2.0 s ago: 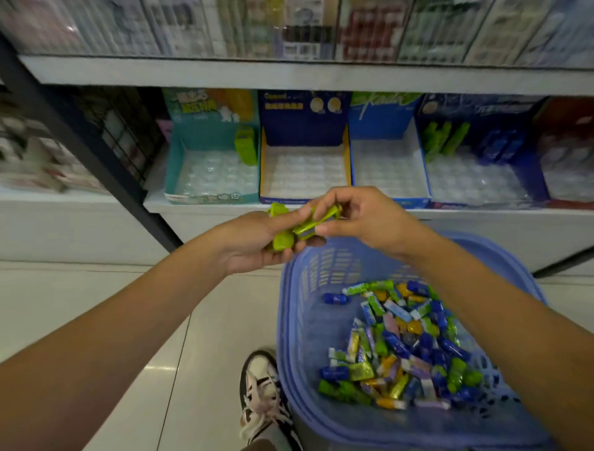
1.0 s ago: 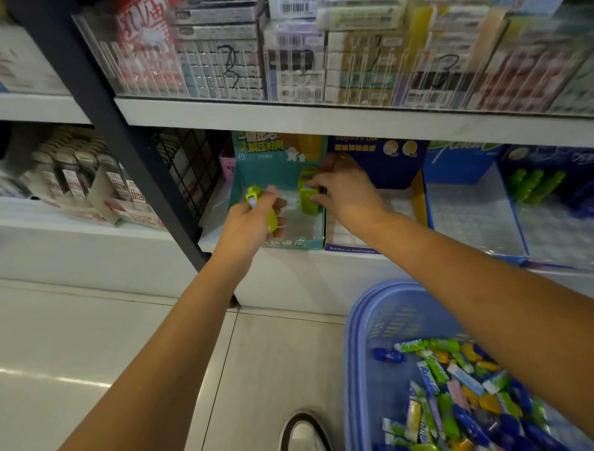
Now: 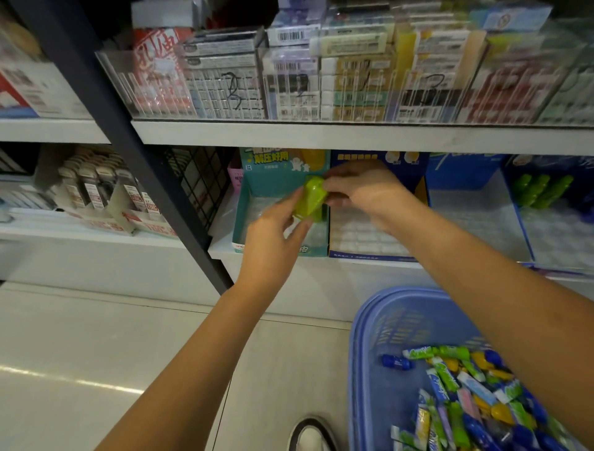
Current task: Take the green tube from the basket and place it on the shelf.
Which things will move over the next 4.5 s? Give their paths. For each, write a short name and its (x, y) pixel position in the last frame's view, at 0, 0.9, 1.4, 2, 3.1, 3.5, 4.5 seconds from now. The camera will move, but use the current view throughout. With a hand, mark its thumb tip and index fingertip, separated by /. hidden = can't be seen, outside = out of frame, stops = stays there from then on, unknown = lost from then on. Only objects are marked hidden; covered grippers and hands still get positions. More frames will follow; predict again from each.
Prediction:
lime green flat case: (311, 199) (313, 216) stops
lime green flat case: outside outside outside outside (413, 345) (323, 231) (317, 220)
small green bottle: outside outside outside hidden outside (415, 279) (403, 222)
left hand: (310, 219)/(305, 185) (320, 255)/(311, 236) (441, 377)/(426, 385) outside (422, 340)/(428, 346) (323, 220)/(327, 218) (315, 225)/(317, 203)
right hand: (321, 183)/(320, 179) (310, 203)/(317, 202) (487, 386)/(484, 372) (550, 429)/(542, 426) outside (419, 281)/(409, 280) (399, 222)/(409, 207)

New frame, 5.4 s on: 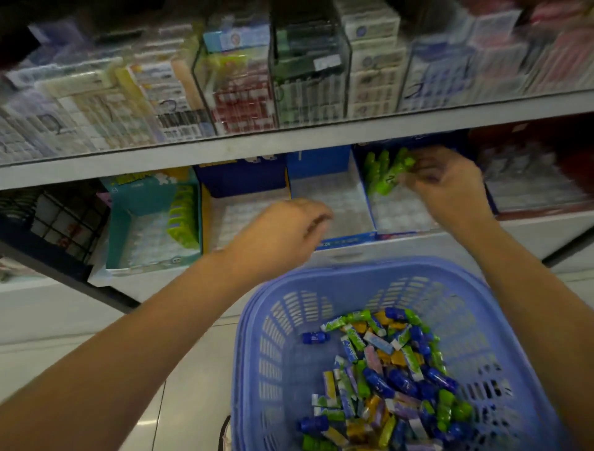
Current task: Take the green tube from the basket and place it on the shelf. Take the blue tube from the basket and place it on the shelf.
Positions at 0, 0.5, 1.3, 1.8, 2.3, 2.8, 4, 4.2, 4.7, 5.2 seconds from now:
blue and green Kada tube: hidden hidden hidden (403, 335) (425, 300) (396, 197) (301, 165) stops
blue and green Kada tube: hidden hidden hidden hidden hidden (376, 251) (297, 220) (296, 220) (297, 220) (297, 213)
left hand: (322, 220)/(330, 212) (398, 261)/(412, 219) (378, 365)/(384, 350) (375, 346)/(384, 342) (400, 340)/(394, 335) (362, 257)/(368, 268) (296, 224)/(307, 230) (297, 224)/(308, 230) (296, 224)/(307, 230) (294, 220)/(305, 223)
right hand: (396, 177)/(404, 161) (393, 178)/(387, 156) (409, 348)/(426, 356) (404, 361)/(419, 365) (424, 296)/(419, 300) (400, 200)/(399, 184) (301, 156)/(294, 149) (300, 158)/(292, 151) (300, 162)/(298, 153) (301, 161)/(308, 160)

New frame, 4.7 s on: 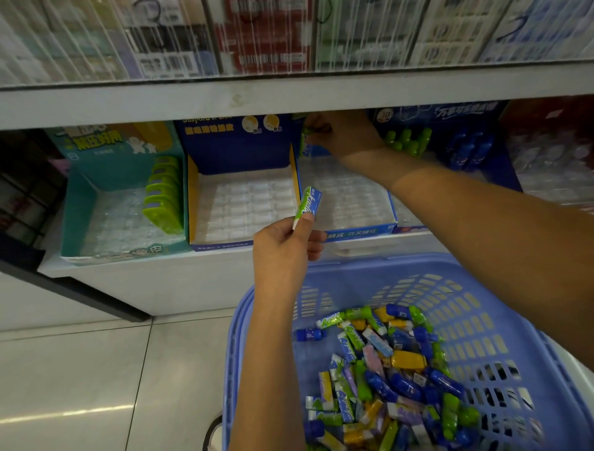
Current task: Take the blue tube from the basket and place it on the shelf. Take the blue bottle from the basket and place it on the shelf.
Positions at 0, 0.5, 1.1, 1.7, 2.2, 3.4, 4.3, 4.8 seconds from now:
blue and green Kada tube: (307, 206) (308, 197) (332, 142) (307, 151) stops
small blue bottle: hidden hidden hidden hidden hidden (557, 172) (492, 165) (493, 166)
small blue bottle: (380, 385) (380, 385) (380, 385) (380, 385) (380, 385) (486, 264) (483, 207) (494, 200)
left hand: (307, 210)/(321, 217) (305, 206)/(319, 209) (351, 217)/(334, 190) (350, 232)/(334, 200) (372, 265)/(367, 291) (501, 269)/(490, 264) (494, 228)/(492, 213) (505, 222)/(499, 196)
right hand: (308, 137)/(306, 127) (311, 135)/(318, 135) (338, 143)/(344, 128) (310, 152)/(311, 143) (372, 238)/(384, 241) (548, 178)/(547, 156) (489, 170)/(478, 150) (505, 155)/(496, 154)

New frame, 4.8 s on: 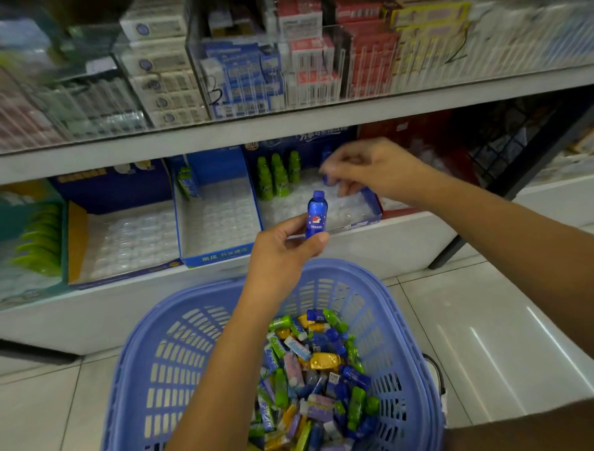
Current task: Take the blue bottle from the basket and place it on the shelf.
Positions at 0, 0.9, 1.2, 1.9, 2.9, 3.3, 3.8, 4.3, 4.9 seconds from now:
small blue bottle: (316, 214) (335, 181) stops
small blue bottle: hidden hidden hidden hidden hidden (319, 279) (326, 167) (311, 159) hidden
small blue bottle: hidden hidden hidden hidden (287, 342) (290, 302) (297, 228) (293, 224) (278, 219)
left hand: (327, 231)/(321, 209) (326, 249)/(311, 217) (325, 244)/(326, 239) (287, 378)/(291, 379) (299, 348)/(289, 341) (301, 304)/(315, 308) (304, 228)/(315, 240) (302, 231)/(309, 241) (299, 223)/(280, 224)
right hand: (323, 174)/(321, 173) (339, 179)/(331, 166) (333, 179)/(330, 157) (336, 334)/(332, 335) (342, 381)/(348, 371) (326, 277)/(310, 263) (329, 172)/(327, 152) (308, 163)/(304, 147) (269, 196)/(276, 199)

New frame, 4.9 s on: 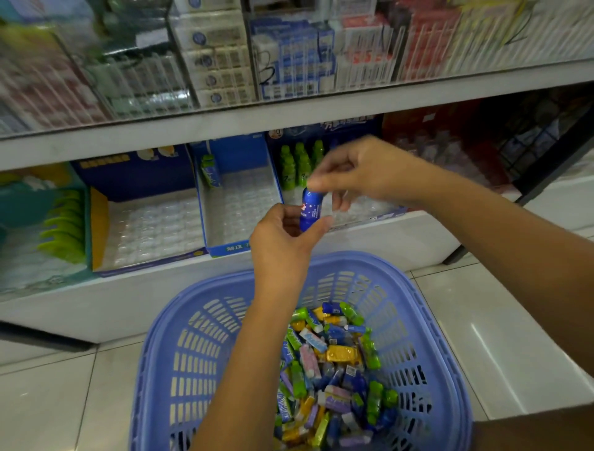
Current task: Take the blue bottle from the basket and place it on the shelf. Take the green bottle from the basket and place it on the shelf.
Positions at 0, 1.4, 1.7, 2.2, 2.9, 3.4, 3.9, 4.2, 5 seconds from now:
small blue bottle: (311, 208) (338, 163) stops
small green bottle: (374, 402) (374, 402) (374, 402) (372, 404) (333, 333) (332, 276) (329, 206) (326, 158) (320, 167)
small green bottle: (298, 380) (298, 380) (298, 380) hidden hidden (318, 307) (296, 238) (293, 228) (296, 208)
left hand: (331, 213)/(312, 214) (341, 241)/(326, 206) (332, 254)/(329, 265) (310, 399)/(309, 395) (308, 383)/(293, 364) (324, 294)/(335, 300) (311, 225)/(317, 221) (297, 223)/(305, 211) (310, 219)/(292, 199)
right hand: (305, 184)/(308, 187) (337, 168)/(335, 149) (327, 182)/(333, 170) (385, 407)/(371, 389) (331, 348)/(332, 334) (332, 277)/(327, 267) (334, 197)/(331, 188) (325, 151)/(326, 141) (303, 164)/(304, 162)

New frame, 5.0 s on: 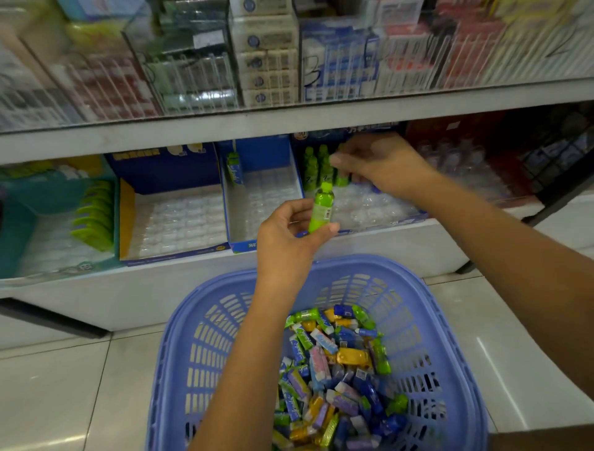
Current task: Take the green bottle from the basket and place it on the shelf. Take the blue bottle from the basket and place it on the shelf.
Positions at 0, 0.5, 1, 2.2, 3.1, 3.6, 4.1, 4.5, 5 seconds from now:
small green bottle: (321, 208) (336, 203) (314, 182) stops
small blue bottle: hidden hidden hidden hidden hidden (372, 256) (401, 167) (364, 174) (365, 178)
small blue bottle: hidden hidden hidden hidden (328, 347) (343, 275) (354, 253) (339, 241) (343, 225)
left hand: (335, 220)/(318, 200) (324, 214)/(333, 201) (310, 236)/(309, 210) (353, 407)/(345, 397) (342, 360)/(337, 364) (364, 274)/(370, 272) (354, 224)/(366, 243) (335, 230)/(352, 233) (343, 229)/(343, 220)
right hand: (330, 166)/(330, 164) (341, 193)/(331, 181) (310, 181)/(309, 164) (371, 402)/(367, 380) (373, 391)/(367, 378) (377, 252)/(371, 240) (400, 168)/(405, 152) (365, 170)/(365, 155) (365, 178)/(364, 157)

